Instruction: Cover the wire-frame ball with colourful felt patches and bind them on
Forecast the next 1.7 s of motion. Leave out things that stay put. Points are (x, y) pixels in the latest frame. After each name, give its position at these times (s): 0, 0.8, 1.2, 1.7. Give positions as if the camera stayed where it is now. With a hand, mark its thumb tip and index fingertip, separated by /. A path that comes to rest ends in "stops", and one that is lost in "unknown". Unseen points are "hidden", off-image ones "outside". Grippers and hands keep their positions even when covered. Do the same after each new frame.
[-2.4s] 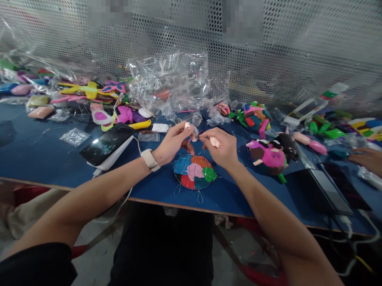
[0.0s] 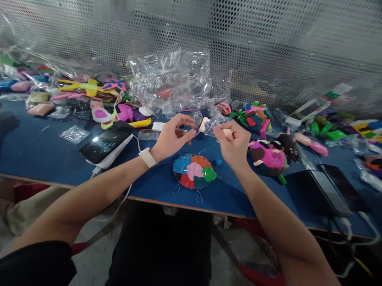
clear plastic wrapper with pale pink clay: (207, 126) (199, 127) (200, 127) (197, 126)
right hand: (212, 125)/(215, 132) (204, 129)/(204, 136) (207, 126)/(207, 135) (215, 133)/(207, 126)

